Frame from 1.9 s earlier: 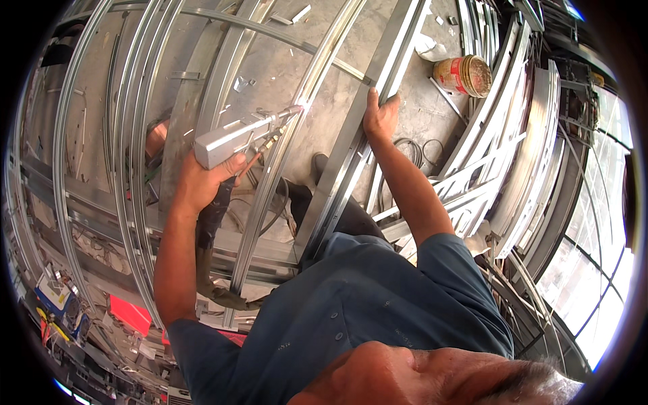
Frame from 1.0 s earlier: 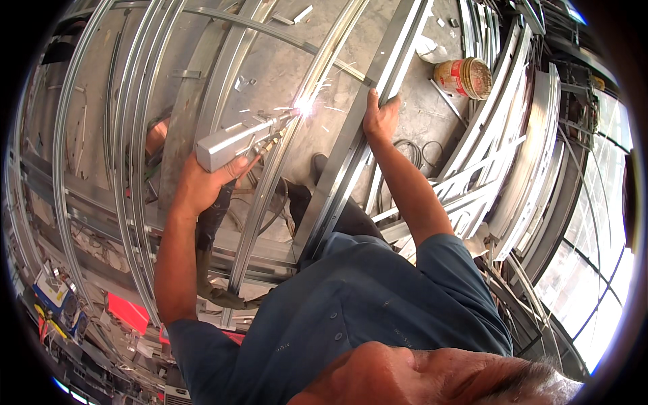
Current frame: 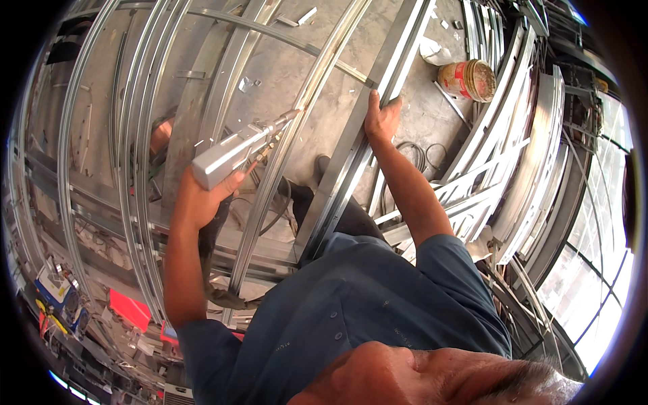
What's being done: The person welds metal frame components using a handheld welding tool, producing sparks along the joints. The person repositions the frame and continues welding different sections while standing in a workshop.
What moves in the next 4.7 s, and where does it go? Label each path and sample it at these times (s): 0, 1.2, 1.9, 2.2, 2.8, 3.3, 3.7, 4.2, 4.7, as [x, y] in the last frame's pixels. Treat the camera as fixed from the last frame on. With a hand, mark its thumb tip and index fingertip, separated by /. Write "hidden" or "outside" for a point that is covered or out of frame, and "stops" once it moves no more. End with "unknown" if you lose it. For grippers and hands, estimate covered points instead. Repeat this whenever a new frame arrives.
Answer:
silver handheld welding gun: [233, 155] [294, 223] [292, 220] [291, 221] [291, 225] [290, 226] [291, 227] [260, 296] [186, 292]
left hand: [243, 174]/[237, 161] [299, 240]/[276, 213] [297, 237]/[272, 209] [297, 236]/[272, 209] [298, 238]/[271, 212] [297, 241]/[271, 215] [297, 245]/[272, 218] [281, 316]/[261, 297] [195, 317]/[189, 294]

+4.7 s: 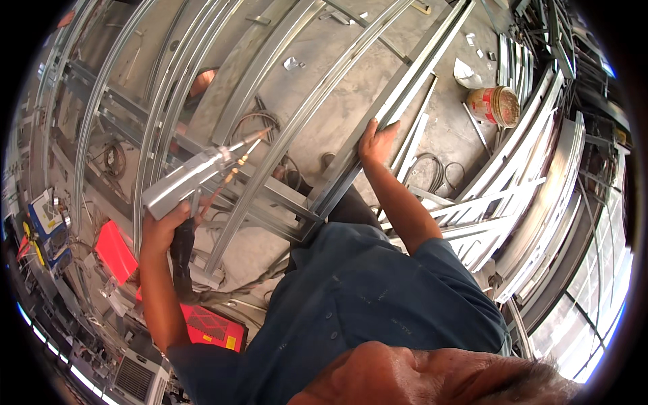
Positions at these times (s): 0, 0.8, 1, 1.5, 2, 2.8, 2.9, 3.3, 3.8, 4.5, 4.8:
silver handheld welding gun: [188, 178] [227, 152] [230, 153] [228, 153] [228, 156] [227, 161] [228, 162] [228, 163] [215, 217] [228, 303] [240, 283]
left hand: [186, 204]/[189, 188] [227, 165]/[231, 156] [231, 169]/[233, 158] [231, 168]/[235, 158] [231, 171]/[235, 158] [229, 176]/[232, 163] [229, 178]/[232, 165] [228, 180]/[232, 168] [221, 234]/[207, 199] [244, 313]/[218, 297] [244, 296]/[225, 277]
right hand: [371, 120]/[400, 121] [375, 122]/[401, 123] [376, 122]/[403, 125] [375, 122]/[402, 126] [376, 122]/[404, 125] [376, 122]/[404, 124] [376, 122]/[404, 124] [377, 122]/[405, 125] [374, 120]/[403, 123] [375, 127]/[399, 123] [371, 187]/[394, 182]

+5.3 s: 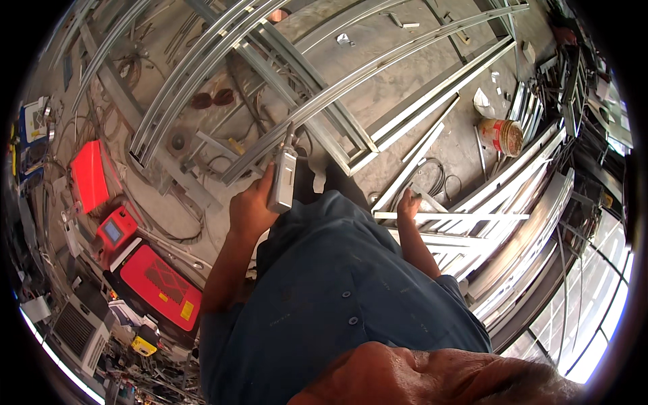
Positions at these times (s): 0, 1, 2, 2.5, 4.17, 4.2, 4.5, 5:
silver handheld welding gun: [283, 177] [282, 175] [276, 177] [284, 193] [263, 350] [263, 350] [220, 336] [177, 317]
dark red tinted glasses: [212, 99] [212, 99] [212, 99] [212, 99] [228, 86] [224, 90] [159, 156] [117, 277]
left hand: [280, 197]/[271, 162] [279, 192]/[271, 157] [274, 195]/[265, 159] [281, 214]/[269, 177] [278, 345]/[271, 347] [275, 343]/[268, 346] [236, 335]/[220, 342] [188, 319]/[178, 323]
right hand: [408, 187]/[421, 194] [398, 184]/[410, 190] [395, 182]/[405, 188] [378, 187]/[377, 192] [233, 96]/[221, 89] [232, 95]/[215, 89] [176, 148]/[168, 145] [120, 273]/[118, 268]

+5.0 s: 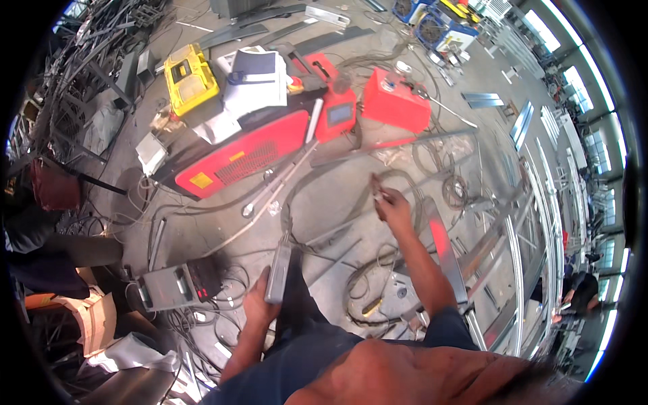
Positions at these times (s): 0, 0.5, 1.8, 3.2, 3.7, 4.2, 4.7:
silver handheld welding gun: [278, 269] [241, 271] [383, 349] [446, 391] stops
dark red tinted glasses: [377, 188] [260, 62] hidden hidden hidden hidden hidden
left hand: [276, 295]/[266, 266] [243, 283]/[228, 268] [385, 378]/[399, 361] [448, 398]/[444, 393] stops
right hand: [379, 199]/[379, 191] [265, 80]/[272, 70] [341, 353]/[346, 340] [446, 382]/[437, 375] stops

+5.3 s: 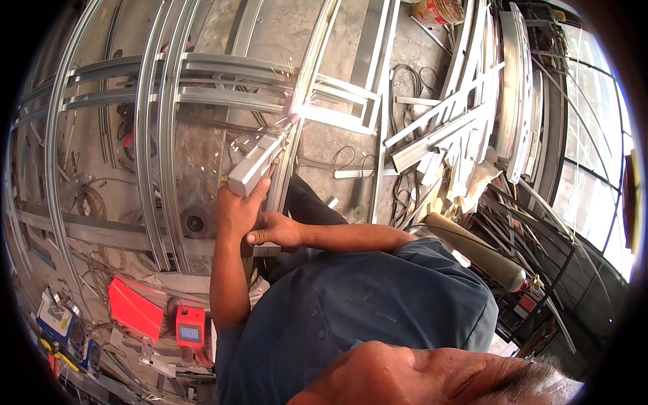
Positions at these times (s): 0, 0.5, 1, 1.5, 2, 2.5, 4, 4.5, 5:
silver handheld welding gun: [256, 164] [256, 167] [256, 170] [260, 177] [287, 228] [309, 257] [297, 262] stops
left hand: [267, 179]/[262, 174] [265, 181]/[261, 181] [267, 187]/[257, 179] [269, 194]/[256, 183] [296, 253]/[273, 234] [329, 278]/[298, 267] [304, 278]/[284, 267] stops
right hand: [248, 239]/[242, 237] [247, 242]/[246, 241] [249, 245]/[243, 240] [253, 251]/[247, 246] [281, 292]/[262, 276] [308, 303]/[288, 289] unknown

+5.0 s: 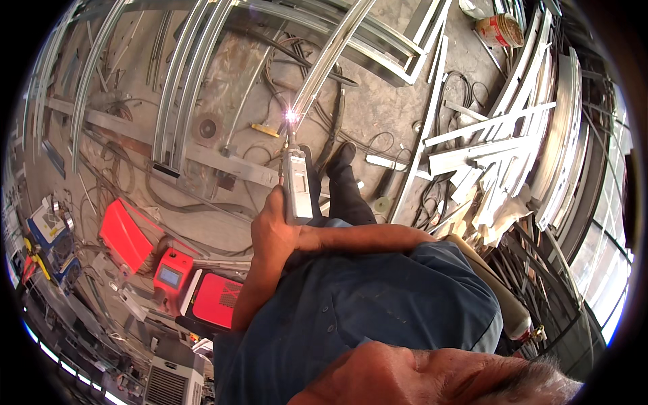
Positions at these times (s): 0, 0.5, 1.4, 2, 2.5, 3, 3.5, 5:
silver handheld welding gun: [297, 185] [297, 188] [297, 191] [298, 196] [299, 195] [257, 193] [247, 151] [244, 150]
left hand: [299, 208]/[280, 188] [300, 209]/[281, 189] [298, 217]/[279, 194] [300, 219]/[280, 197] [301, 219]/[282, 196] [263, 214]/[252, 200] [242, 169]/[243, 157] [242, 166]/[242, 157]

